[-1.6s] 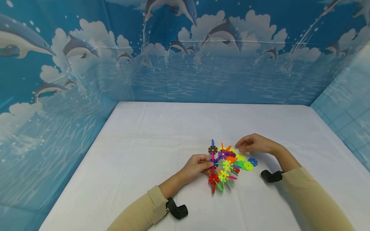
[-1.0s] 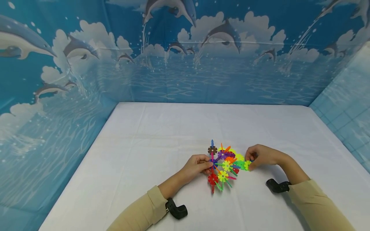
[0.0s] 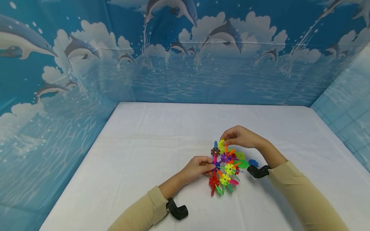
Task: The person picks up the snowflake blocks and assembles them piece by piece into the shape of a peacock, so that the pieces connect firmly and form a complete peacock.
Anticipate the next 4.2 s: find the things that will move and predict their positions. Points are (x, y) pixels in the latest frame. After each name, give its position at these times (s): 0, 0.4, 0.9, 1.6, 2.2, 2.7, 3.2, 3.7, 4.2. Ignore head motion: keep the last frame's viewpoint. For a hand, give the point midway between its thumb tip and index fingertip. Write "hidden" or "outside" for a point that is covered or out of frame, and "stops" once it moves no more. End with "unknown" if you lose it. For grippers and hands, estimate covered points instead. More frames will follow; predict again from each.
multicolored snowflake block assembly: (224, 169) (223, 169) (225, 170) (224, 173) (224, 171) (209, 148) (195, 138) stops
yellow snowflake block: (222, 144) (222, 146) (222, 148) (217, 152) (217, 147) (194, 137) hidden hidden hidden
left hand: (220, 167) (221, 168) (221, 168) (220, 173) (220, 169) (210, 154) (199, 146) (200, 143) (204, 147)
right hand: (228, 143) (227, 145) (226, 147) (222, 152) (224, 142) (242, 138) (252, 146) (253, 149) (251, 154)

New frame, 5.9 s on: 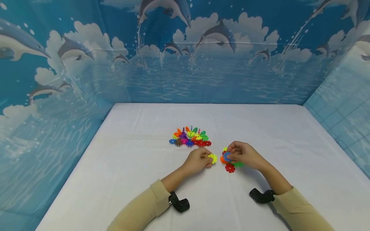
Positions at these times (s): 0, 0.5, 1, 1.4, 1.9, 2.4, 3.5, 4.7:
blue snowflake block: (227, 157) (216, 157) (213, 158) (212, 159) (211, 150) (207, 149) stops
yellow snowflake block: (236, 154) (236, 154) (236, 154) (236, 154) (236, 154) (236, 154) (217, 154) (214, 153)
left hand: (218, 158) (214, 157) (214, 158) (214, 159) (212, 156) (212, 155) (213, 157) (211, 152)
right hand: (233, 155) (222, 157) (220, 160) (219, 161) (234, 148) (242, 154) (224, 157) (236, 151)

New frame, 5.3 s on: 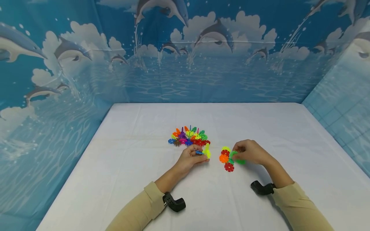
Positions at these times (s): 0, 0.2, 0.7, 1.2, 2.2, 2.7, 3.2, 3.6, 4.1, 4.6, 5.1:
blue snowflake block: (199, 153) (199, 152) (199, 151) (200, 152) (201, 154) (207, 165) stops
green snowflake block: (234, 155) (227, 151) (214, 154) (214, 156) (214, 155) (211, 155) (208, 154) (207, 151) (207, 152) stops
green snowflake block: (241, 161) (241, 161) (241, 161) (241, 161) (241, 161) (241, 161) (241, 161) (240, 160) (223, 151) (215, 152) (211, 155)
right hand: (238, 157) (232, 154) (220, 159) (220, 161) (219, 159) (219, 156) (239, 152) (245, 161) (230, 149) (223, 150) (221, 153)

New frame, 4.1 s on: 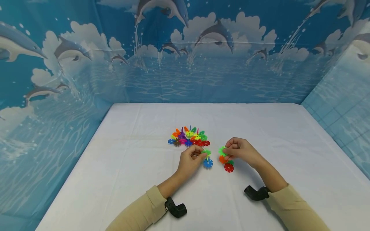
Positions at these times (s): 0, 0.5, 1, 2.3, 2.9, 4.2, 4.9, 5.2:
blue snowflake block: (208, 164) (208, 164) (208, 166) (185, 155) stops
green snowflake block: (207, 153) (207, 153) (206, 155) (177, 148) (178, 149) hidden hidden hidden
green snowflake block: (223, 151) (215, 153) (211, 155) (184, 142) stops
left hand: (211, 153) (212, 154) (211, 157) (186, 145) (188, 145) (191, 145) stops
right hand: (230, 150) (223, 150) (220, 153) (197, 131) (196, 133) (196, 135) (196, 135) (200, 133)

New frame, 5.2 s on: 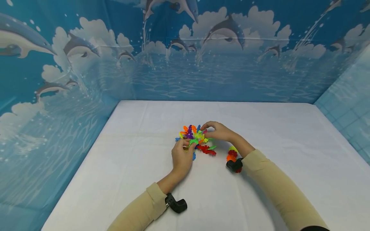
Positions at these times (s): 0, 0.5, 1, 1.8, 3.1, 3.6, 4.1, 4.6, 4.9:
blue snowflake block: (194, 156) (194, 156) (194, 156) (198, 149) hidden hidden hidden hidden hidden
orange snowflake block: (231, 158) (231, 158) (231, 158) (231, 158) (231, 159) (223, 161) (213, 159) stops
red snowflake block: (232, 153) (232, 153) (232, 153) (232, 153) (233, 153) (231, 151) (222, 155) (218, 160) (218, 158)
left hand: (199, 144) (199, 144) (199, 144) (202, 135) (238, 161) (228, 160) (218, 157) stops
right hand: (208, 132) (206, 137) (205, 137) (216, 128) (240, 154) (239, 152) (229, 157) (225, 163) (225, 161)

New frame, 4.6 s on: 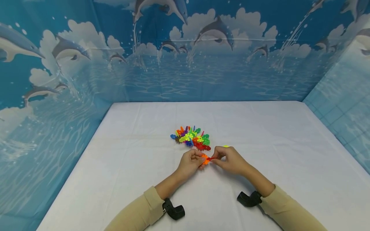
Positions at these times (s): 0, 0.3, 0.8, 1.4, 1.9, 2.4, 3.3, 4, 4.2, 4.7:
red snowflake block: (211, 158) (211, 157) (207, 151) (203, 152) (203, 152) (205, 153) (204, 151) (205, 162) stops
yellow snowflake block: (227, 147) (226, 148) (226, 149) (219, 150) (214, 154) (211, 158) (215, 149) (203, 152) (201, 152) (200, 150)
teal green snowflake block: (230, 162) (230, 162) (230, 162) (230, 162) (230, 162) (230, 162) (230, 162) (230, 162) (230, 163) (222, 156)
right hand: (218, 162) (218, 159) (233, 148) (226, 152) (220, 156) (218, 160) (220, 157) (231, 156) (234, 161) (229, 156)

